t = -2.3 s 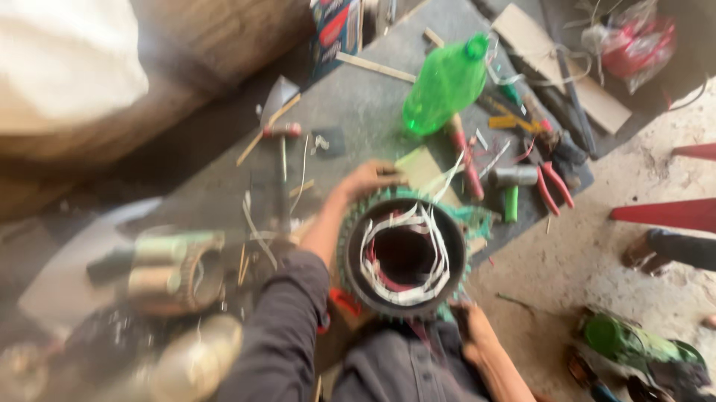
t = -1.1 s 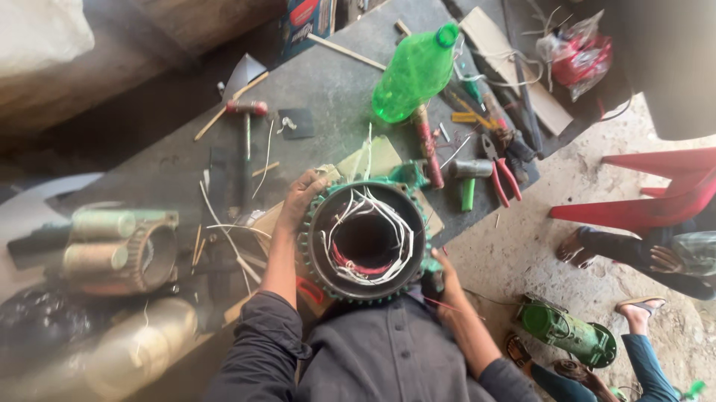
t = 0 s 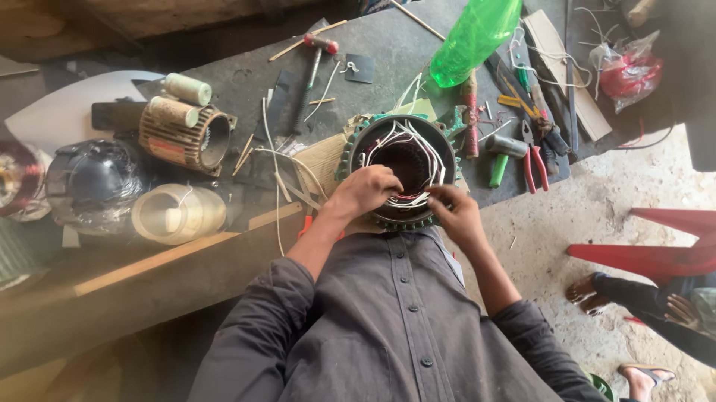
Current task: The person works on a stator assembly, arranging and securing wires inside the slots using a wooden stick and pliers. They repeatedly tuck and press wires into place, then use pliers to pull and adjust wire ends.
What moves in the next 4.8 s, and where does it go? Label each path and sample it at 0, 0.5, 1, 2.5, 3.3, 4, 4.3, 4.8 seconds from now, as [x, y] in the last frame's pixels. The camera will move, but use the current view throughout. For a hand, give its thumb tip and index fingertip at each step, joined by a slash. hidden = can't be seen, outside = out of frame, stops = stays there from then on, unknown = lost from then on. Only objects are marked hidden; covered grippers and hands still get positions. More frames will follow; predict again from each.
red-handled pliers: [533, 159] [533, 159] [533, 159] [533, 159] [547, 154] [473, 176] [468, 165] [474, 173]
left hand: [393, 192]/[400, 190] [395, 194]/[417, 187] [399, 200]/[416, 195] [428, 196]/[433, 184] [420, 172]/[419, 168] [441, 163]/[438, 157] stops
right hand: [426, 200]/[425, 187] [414, 201]/[433, 188] [414, 197]/[421, 180] [456, 193]/[460, 182] [549, 150]/[547, 152] [493, 210]/[479, 208] [484, 195]/[472, 190] [481, 194]/[474, 189]

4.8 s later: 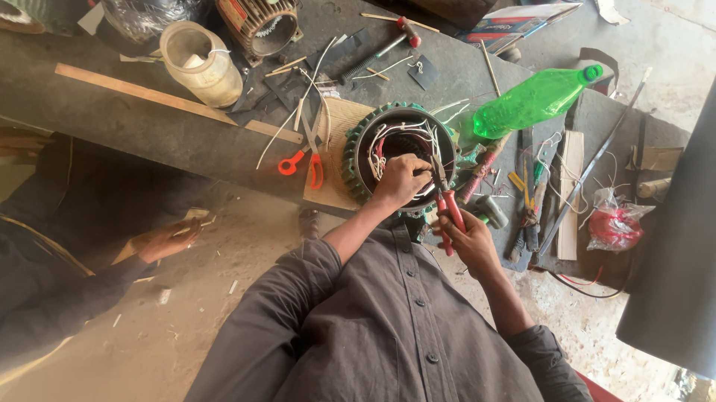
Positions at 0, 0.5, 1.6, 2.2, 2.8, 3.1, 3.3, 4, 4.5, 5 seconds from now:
red-handled pliers: [446, 202] [443, 205] [521, 207] [517, 215] [512, 210] stops
yellow utility knife: [517, 182] [517, 182] [517, 182] [517, 182] [517, 182] [516, 183] [518, 184] [475, 214] [415, 204] hidden
left hand: [431, 172]/[430, 166] [429, 181]/[428, 178] [417, 171]/[416, 165] [373, 166]/[370, 158] [379, 214]/[377, 207] [386, 217]/[384, 210] [393, 203]/[390, 194] [394, 193]/[402, 188] [392, 199]/[405, 186] [398, 196]/[405, 185]
right hand: [441, 216]/[438, 213] [436, 230]/[446, 229] [520, 211]/[523, 203] [495, 213]/[510, 208] [533, 171]/[533, 166] [518, 169]/[524, 166] [520, 179]/[525, 175] [468, 208]/[465, 204] [401, 206]/[415, 204] [400, 208]/[410, 204]

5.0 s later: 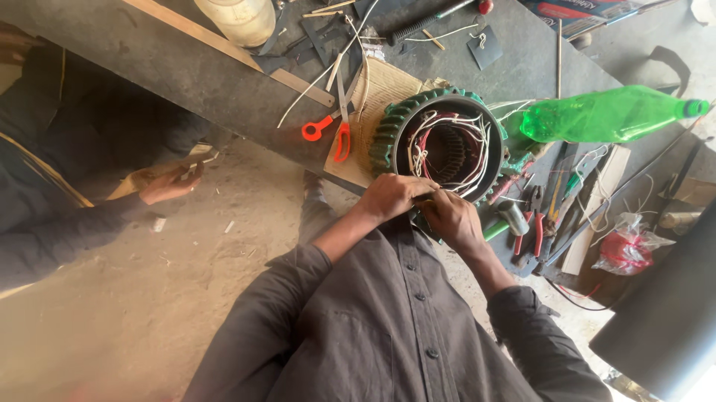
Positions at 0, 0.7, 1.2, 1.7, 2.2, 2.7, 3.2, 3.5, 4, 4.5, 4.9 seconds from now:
yellow utility knife: hidden hidden hidden [480, 227] [455, 261] hidden hidden hidden [477, 197] [464, 221] [455, 237]
left hand: [426, 195]/[437, 186] [424, 192]/[436, 186] [427, 188]/[441, 185] [430, 188]/[439, 186] [420, 192]/[433, 188] [417, 192]/[433, 188] [422, 192]/[438, 190] [428, 197]/[439, 185] [436, 182]/[449, 180] [435, 183]/[445, 181] [430, 187]/[442, 184]
right hand: [425, 207]/[437, 206] [433, 211]/[453, 210] [448, 213]/[467, 217] [456, 228]/[470, 237] [441, 241]/[439, 254] [434, 245]/[427, 256] [452, 244]/[469, 265] [442, 214]/[443, 199] [493, 203]/[487, 199] [484, 214]/[500, 209] [473, 226]/[485, 231]

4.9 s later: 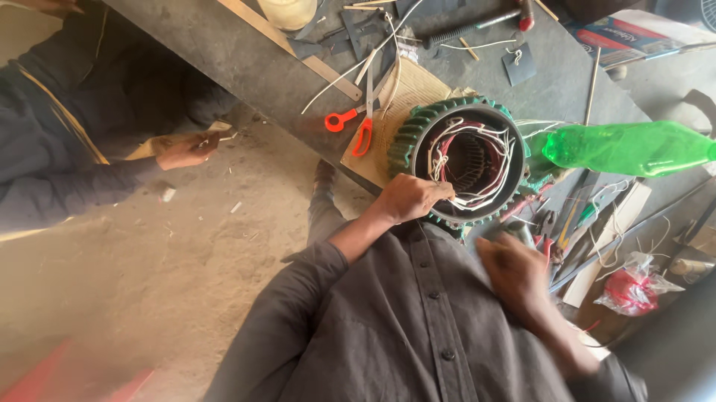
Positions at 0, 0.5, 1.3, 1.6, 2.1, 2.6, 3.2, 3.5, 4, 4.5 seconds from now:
yellow utility knife: [460, 249] [448, 267] [520, 209] [471, 201] [501, 209] [480, 192] [474, 191] [469, 196] [466, 202] [526, 210]
left hand: [443, 193]/[456, 192] [453, 193]/[456, 187] [455, 193]/[456, 192] [456, 190]/[455, 186] [458, 187]/[460, 184] [460, 190]/[459, 185] [462, 201]/[464, 197] [463, 200]/[461, 194] [461, 204]/[462, 194] [465, 199]/[464, 197]
right hand: [481, 238]/[492, 245] [452, 270]/[450, 255] [506, 215]/[504, 208] [471, 202]/[473, 189] [497, 212]/[490, 196] [491, 200]/[481, 190] [480, 198]/[481, 189] [468, 201]/[476, 193] [462, 208]/[477, 199] [513, 224]/[523, 217]

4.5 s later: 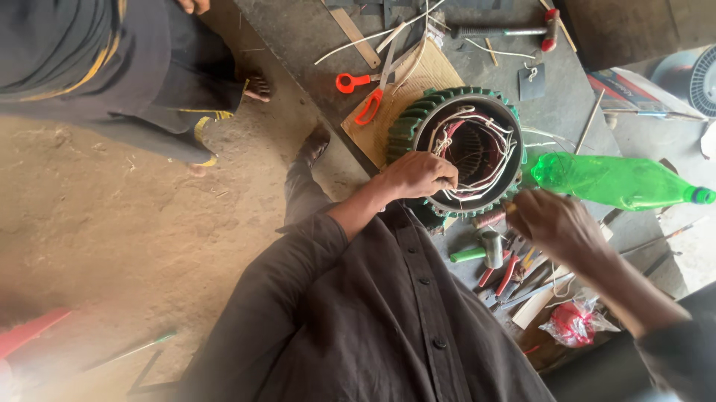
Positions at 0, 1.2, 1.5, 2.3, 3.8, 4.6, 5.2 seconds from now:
yellow utility knife: [510, 208] [477, 204] hidden hidden [447, 189] [477, 189] [456, 178]
left hand: [454, 187]/[453, 185] [451, 187]/[451, 185] [448, 191]/[449, 187] [436, 189]/[443, 187] [441, 179]/[438, 177] [446, 172]/[453, 175] [442, 172]/[446, 172]
right hand: [494, 219]/[505, 214] [468, 212]/[482, 197] [462, 231]/[480, 230] [430, 211]/[442, 224] [445, 190]/[450, 188] [478, 195]/[476, 179] [450, 182]/[455, 164]

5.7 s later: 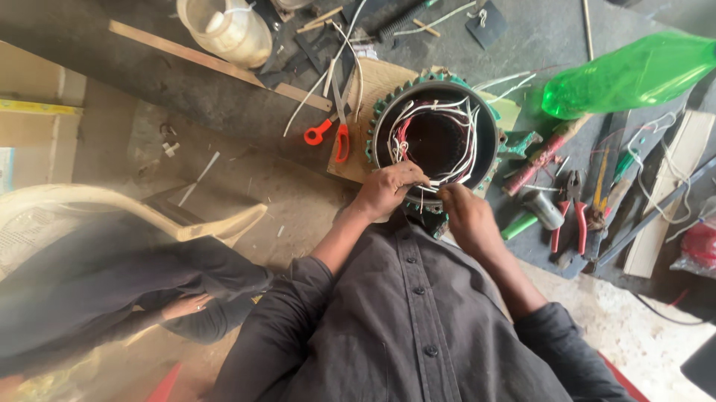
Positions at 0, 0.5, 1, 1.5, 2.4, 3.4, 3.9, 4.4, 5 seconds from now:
yellow utility knife: [425, 186] [420, 201] [415, 215] hidden hidden [430, 197] [447, 178] [448, 175] [449, 171]
left hand: [411, 183]/[427, 181] [414, 184]/[426, 181] [407, 190]/[417, 182] [406, 185]/[416, 183] [413, 182]/[421, 176] [422, 179]/[425, 175] [430, 172]/[429, 168] [428, 179]/[434, 176] [433, 179]/[439, 173]
right hand: [445, 194]/[446, 191] [424, 215]/[441, 221] [400, 204]/[402, 213] [410, 236]/[404, 250] [406, 233]/[421, 243] [436, 207]/[424, 191] [444, 183]/[443, 168] [527, 158]/[510, 151] [446, 181]/[454, 169]

